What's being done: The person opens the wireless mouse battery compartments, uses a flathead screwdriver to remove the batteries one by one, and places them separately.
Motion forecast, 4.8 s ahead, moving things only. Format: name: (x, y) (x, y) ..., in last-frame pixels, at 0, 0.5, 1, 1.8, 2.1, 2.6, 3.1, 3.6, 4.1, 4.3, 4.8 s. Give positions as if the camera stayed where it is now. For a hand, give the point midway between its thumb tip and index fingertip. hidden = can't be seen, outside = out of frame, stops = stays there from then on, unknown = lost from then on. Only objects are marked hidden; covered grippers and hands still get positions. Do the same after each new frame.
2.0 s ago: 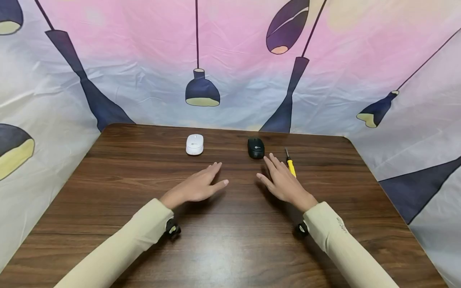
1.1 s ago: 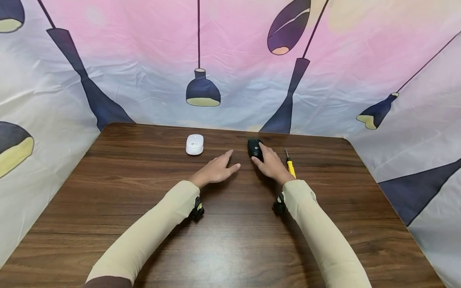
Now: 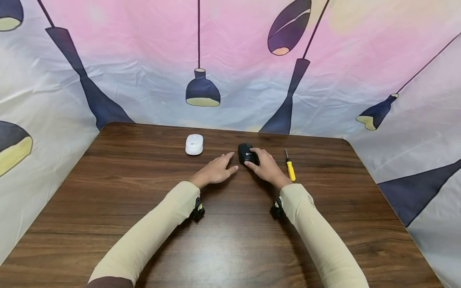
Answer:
black wireless mouse: (246, 154) (242, 157) (239, 158) (236, 163) (236, 164) (235, 168) stops
left hand: (230, 159) (231, 159) (231, 160) (228, 165) (228, 167) (227, 172) (227, 174) (227, 173) (227, 172) (227, 171) (228, 168)
right hand: (242, 155) (238, 158) (236, 161) (233, 165) (233, 167) (233, 170) (233, 172) (233, 172) (233, 174) (234, 172) (234, 169)

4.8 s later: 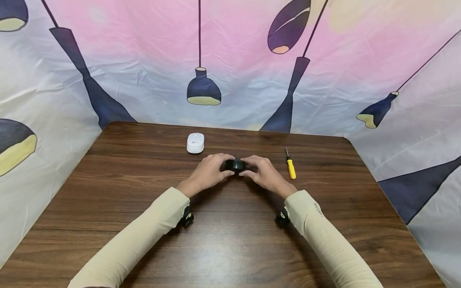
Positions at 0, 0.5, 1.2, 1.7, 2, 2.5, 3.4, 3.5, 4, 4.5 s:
left hand: (228, 166) (228, 163) (227, 155) (226, 155) (225, 155) (223, 155) (223, 155) (223, 155) (223, 159) (222, 163)
right hand: (234, 167) (234, 160) (233, 155) (232, 155) (231, 156) (229, 158) stops

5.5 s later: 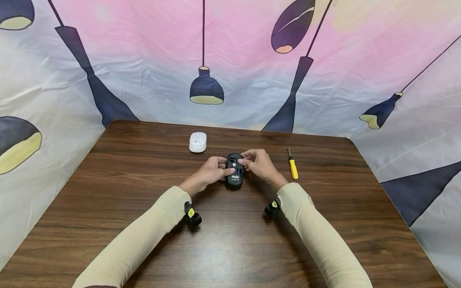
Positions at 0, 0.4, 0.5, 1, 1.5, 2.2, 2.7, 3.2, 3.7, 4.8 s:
black battery cover: (236, 157) (236, 153) (237, 153) (242, 149) (246, 151) stops
right hand: (233, 159) (234, 156) (234, 155) (238, 150) (243, 153) (245, 150) (245, 149) (245, 150) (252, 143) (283, 158)

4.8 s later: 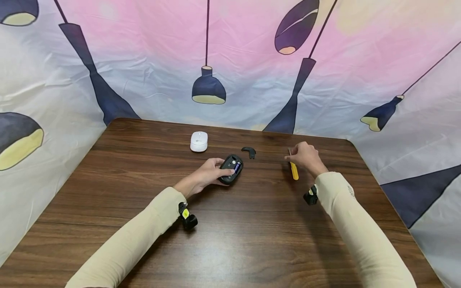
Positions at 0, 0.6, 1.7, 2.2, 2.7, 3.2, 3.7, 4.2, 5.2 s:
yellow-handled screwdriver: (293, 165) (292, 164) (289, 157) (283, 153) (280, 151) (275, 152) (268, 151) (262, 154) (257, 159)
right hand: (284, 159) (286, 171) (289, 165) (285, 157) (282, 153) (277, 151) (269, 150) (261, 151) (253, 157)

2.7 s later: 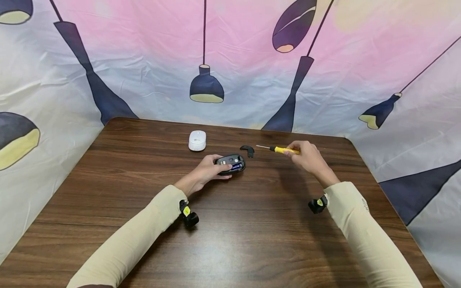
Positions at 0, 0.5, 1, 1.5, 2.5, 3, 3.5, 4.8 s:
yellow-handled screwdriver: (278, 150) (273, 150) (266, 150) (261, 153) (255, 158) (262, 157) (265, 160) (266, 168)
right hand: (281, 152) (275, 150) (268, 148) (259, 150) (251, 156) (263, 156) (267, 158) (267, 169)

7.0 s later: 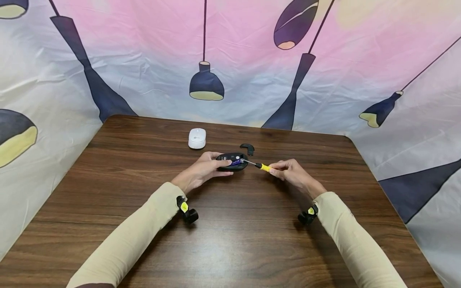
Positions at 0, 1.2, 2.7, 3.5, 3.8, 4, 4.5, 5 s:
yellow-handled screwdriver: (264, 167) (276, 162) (287, 160) stops
right hand: (263, 169) (277, 168) (283, 168) (284, 168) (286, 166) (287, 167) (279, 170) (268, 169)

